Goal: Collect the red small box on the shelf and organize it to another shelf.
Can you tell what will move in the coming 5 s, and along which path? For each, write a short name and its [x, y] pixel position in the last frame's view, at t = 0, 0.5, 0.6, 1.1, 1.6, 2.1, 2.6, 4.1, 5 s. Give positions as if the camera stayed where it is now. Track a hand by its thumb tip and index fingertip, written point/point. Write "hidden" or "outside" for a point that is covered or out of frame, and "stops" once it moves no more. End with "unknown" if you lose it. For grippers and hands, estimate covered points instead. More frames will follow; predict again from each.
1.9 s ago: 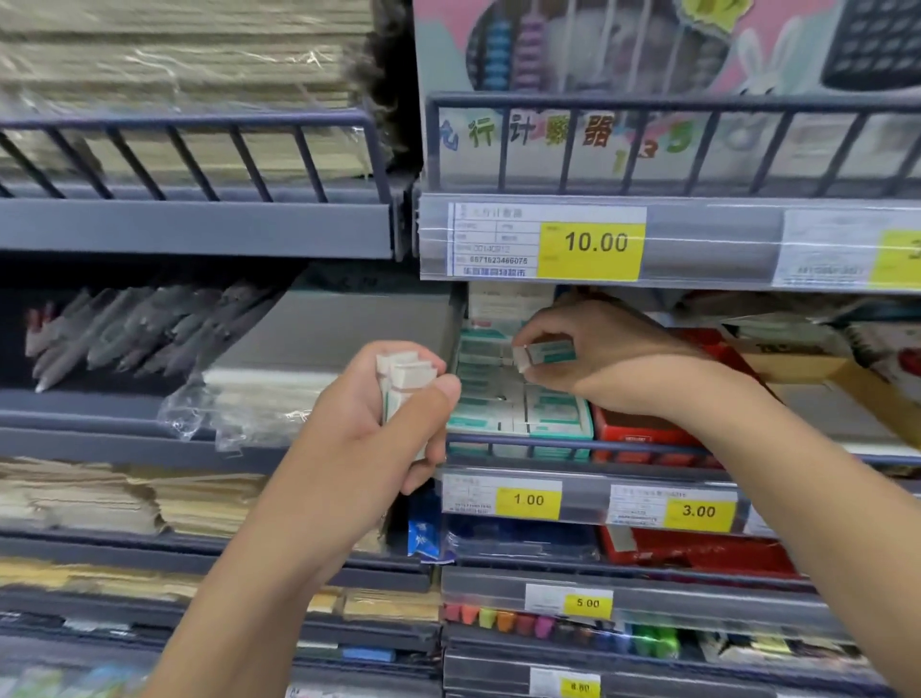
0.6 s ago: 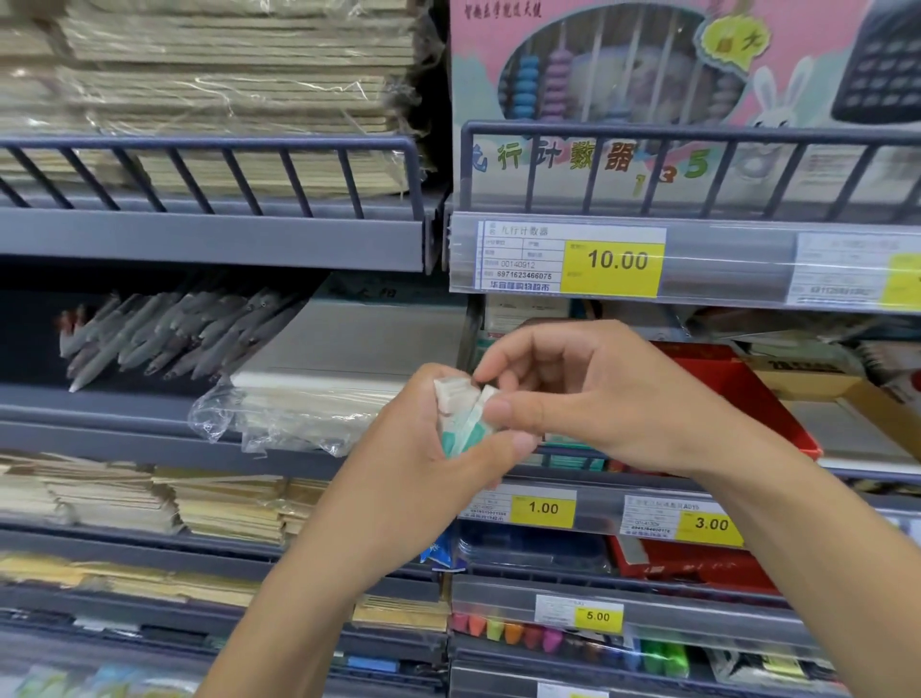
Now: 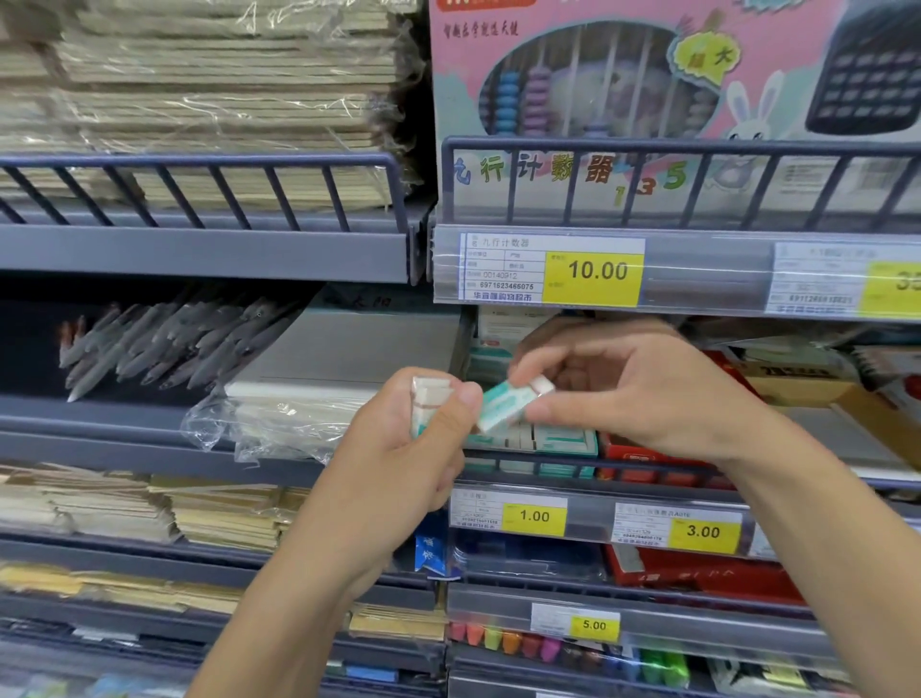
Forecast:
white and teal eraser: [512, 402] [489, 384] [485, 390] [485, 404] hidden hidden hidden hidden hidden
white and teal eraser: [429, 404] [415, 430] [412, 431] [430, 428] [471, 435] [516, 378] [488, 402] hidden hidden
white and teal eraser: hidden hidden hidden hidden [428, 426] [422, 418] [409, 422] [563, 400] hidden
left hand: [470, 382]/[470, 405] [431, 428]/[447, 390] [428, 430]/[442, 390] [447, 406]/[467, 412] [468, 397]/[487, 437] [434, 409]/[444, 404] [426, 411]/[434, 409] [519, 455]/[510, 449] [425, 531]/[442, 511]
right hand: [529, 412]/[514, 388] [492, 383]/[495, 376] [499, 393]/[499, 387] [502, 387]/[486, 381] [490, 431]/[456, 400] [523, 383]/[522, 368] [494, 406]/[491, 396] [565, 395]/[547, 389] [566, 517]/[553, 497]

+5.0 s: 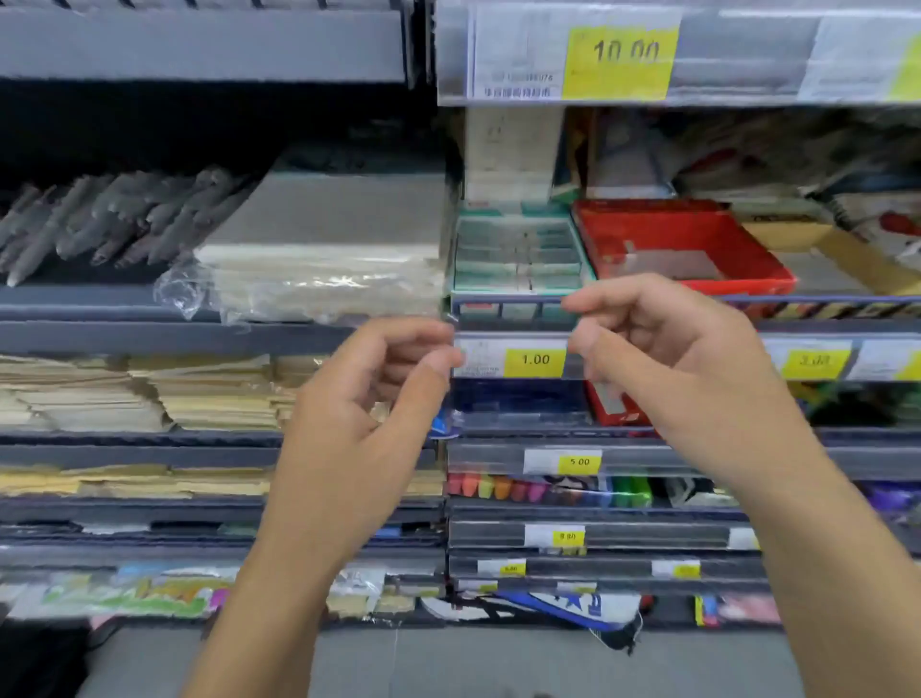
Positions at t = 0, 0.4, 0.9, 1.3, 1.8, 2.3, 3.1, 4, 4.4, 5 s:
left hand: [442, 356]/[458, 336] [476, 681]/[492, 679] outside outside outside outside outside outside outside outside
right hand: [578, 334]/[567, 315] outside outside outside outside outside outside outside outside outside

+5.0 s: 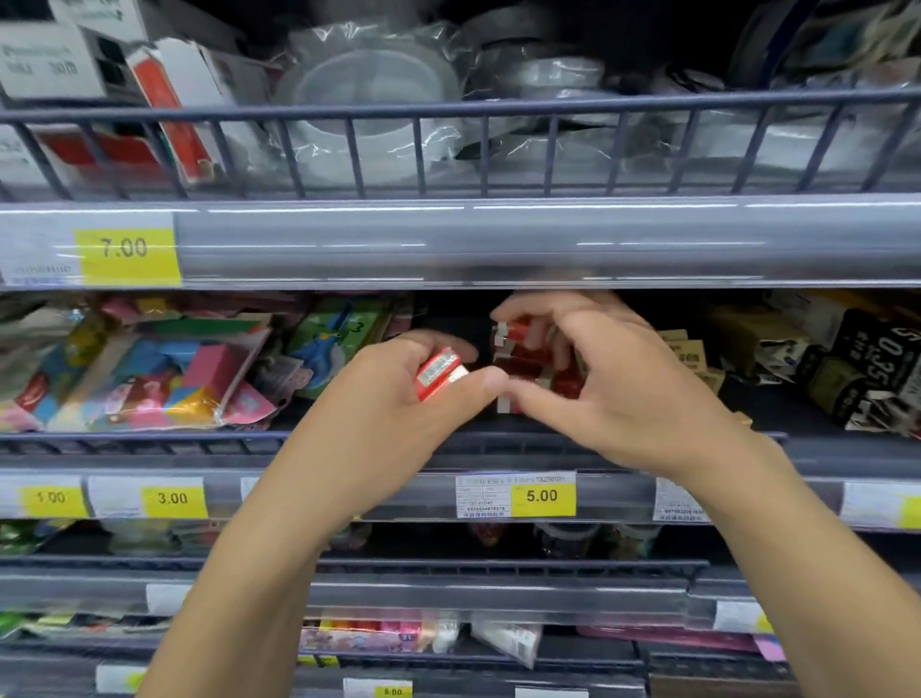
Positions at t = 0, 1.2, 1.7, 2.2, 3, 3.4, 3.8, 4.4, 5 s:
small red and white box: [442, 377] [405, 360] [409, 369] [393, 358] [393, 355] [401, 353] [379, 357] [323, 640] outside
small red and white box: [435, 366] [399, 343] [404, 352] [390, 344] [390, 343] [397, 341] [377, 344] [318, 629] hidden
small red and white box: [524, 353] [417, 377] [417, 383] [401, 373] [401, 372] [406, 371] [385, 377] [323, 657] hidden
small red and white box: hidden hidden [529, 356] [505, 335] [418, 367] [425, 365] [406, 368] [337, 657] outside
small red and white box: hidden hidden [527, 400] [527, 400] [527, 399] [527, 398] [515, 369] [491, 655] outside
left hand: [503, 372]/[479, 374] [443, 349]/[433, 330] [452, 361]/[444, 347] [460, 326]/[447, 340] [463, 372]/[440, 337] [468, 373]/[450, 334] [448, 369]/[426, 334] [373, 658]/[362, 625] outside
right hand: [502, 382]/[487, 316] [468, 387]/[453, 368] [527, 378]/[528, 336] [505, 356]/[507, 326] [492, 379]/[499, 336] [519, 404]/[512, 384] [508, 381]/[512, 360] [492, 654]/[491, 633] outside

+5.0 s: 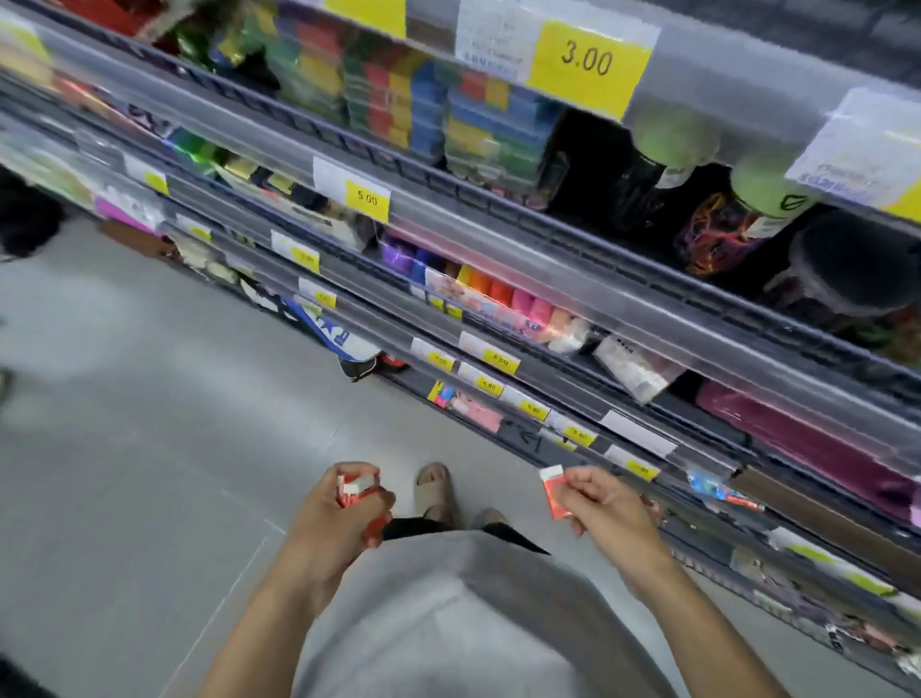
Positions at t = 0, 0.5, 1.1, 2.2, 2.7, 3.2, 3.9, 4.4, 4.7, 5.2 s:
small red and white box: [354, 488] [129, 559] outside outside outside outside outside outside outside outside
small red and white box: [363, 501] [146, 565] outside outside outside outside outside outside outside outside
small red and white box: [555, 491] [291, 413] [139, 350] outside outside outside outside hidden hidden hidden
left hand: [394, 503]/[382, 480] [170, 546]/[170, 527] outside outside outside outside outside outside outside outside
right hand: [554, 488]/[554, 484] [294, 412]/[295, 401] [141, 352]/[144, 347] outside outside outside outside outside outside outside

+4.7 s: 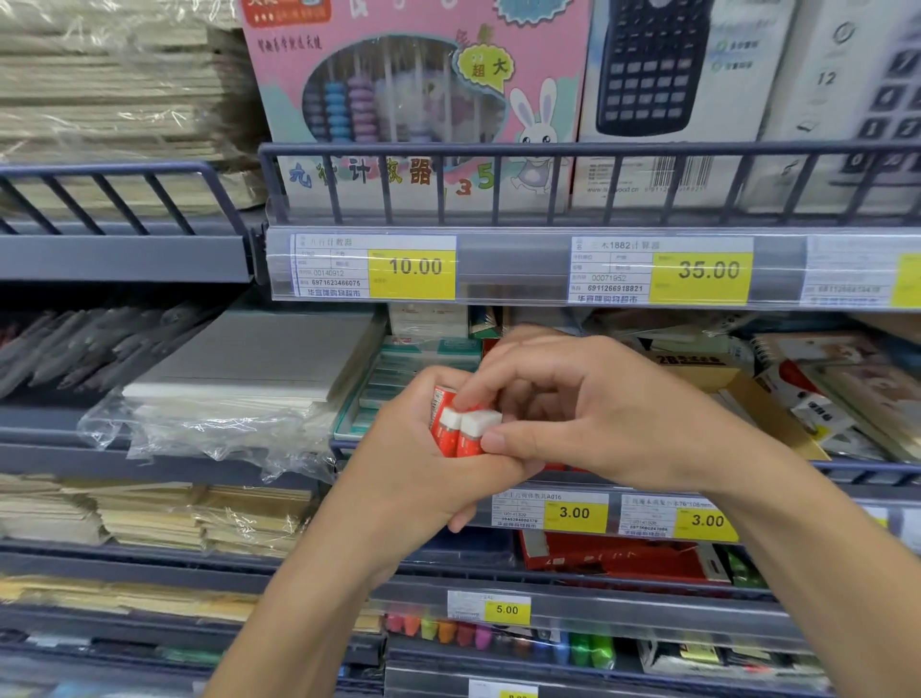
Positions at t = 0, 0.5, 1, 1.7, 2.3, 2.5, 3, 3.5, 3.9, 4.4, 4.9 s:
small red and white box: [448, 412] [422, 406] [406, 407] [409, 413] [399, 414] [409, 401] [397, 392] [409, 412] [449, 421] [471, 422] [496, 382]
small red and white box: [440, 400] [416, 391] [400, 392] [399, 401] [388, 397] [395, 392] [385, 384] [392, 374] [420, 396] [427, 393] [423, 386]
small red and white box: [450, 433] [422, 422] [427, 447] [445, 431] [485, 395] [488, 401] [587, 376] [566, 407] [564, 404] hidden hidden
small red and white box: [478, 435] [536, 368] [518, 407] [507, 408] [507, 408] [507, 408] [507, 408] [507, 408] [507, 408] hidden hidden
left hand: [540, 470]/[495, 414] [492, 420]/[461, 394] [457, 411]/[443, 398] [465, 391]/[466, 398] [442, 376]/[459, 392] [456, 387]/[457, 397] [443, 362]/[431, 397] [425, 399]/[425, 400] [460, 378]/[477, 410] [463, 357]/[496, 409] [457, 360]/[465, 414]
right hand: [487, 443]/[468, 415] [555, 352]/[545, 353] [525, 417]/[520, 392] [506, 391]/[502, 373] [487, 411]/[500, 381] [486, 412]/[490, 373] [562, 381]/[558, 360] [554, 415]/[554, 392] [547, 408]/[546, 377] [487, 407]/[470, 382] [517, 395]/[501, 365]

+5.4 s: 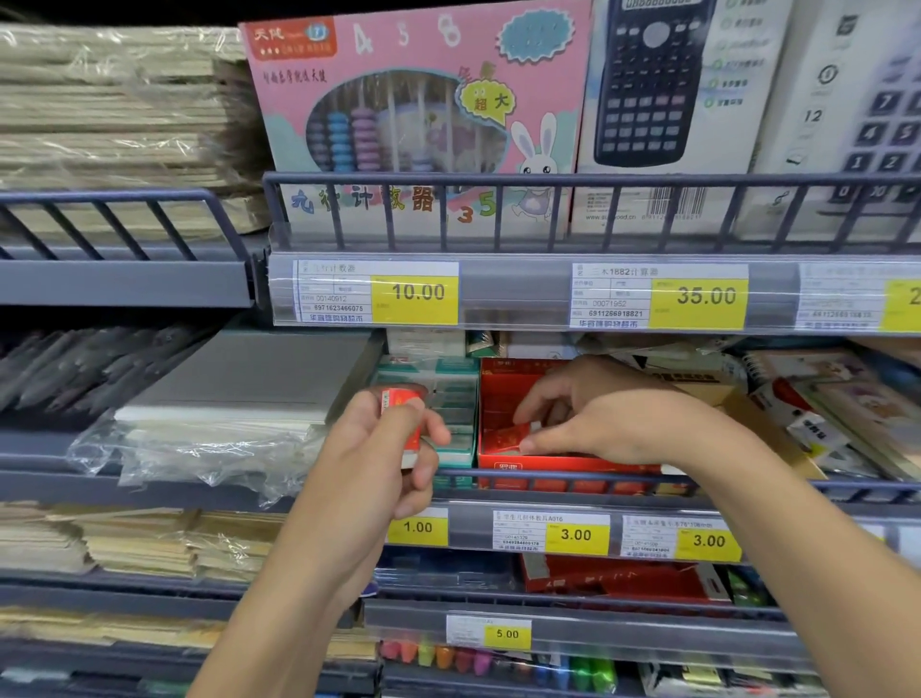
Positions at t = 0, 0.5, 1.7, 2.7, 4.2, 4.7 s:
small red and white box: [403, 419] [437, 417] [583, 419] [565, 426] hidden hidden
left hand: [416, 407]/[419, 416] [452, 398]/[463, 404] [521, 476]/[517, 448] [496, 467]/[508, 428] outside outside
right hand: [516, 444]/[511, 422] [508, 437]/[508, 424] [582, 418]/[577, 404] [549, 403]/[550, 399] outside outside

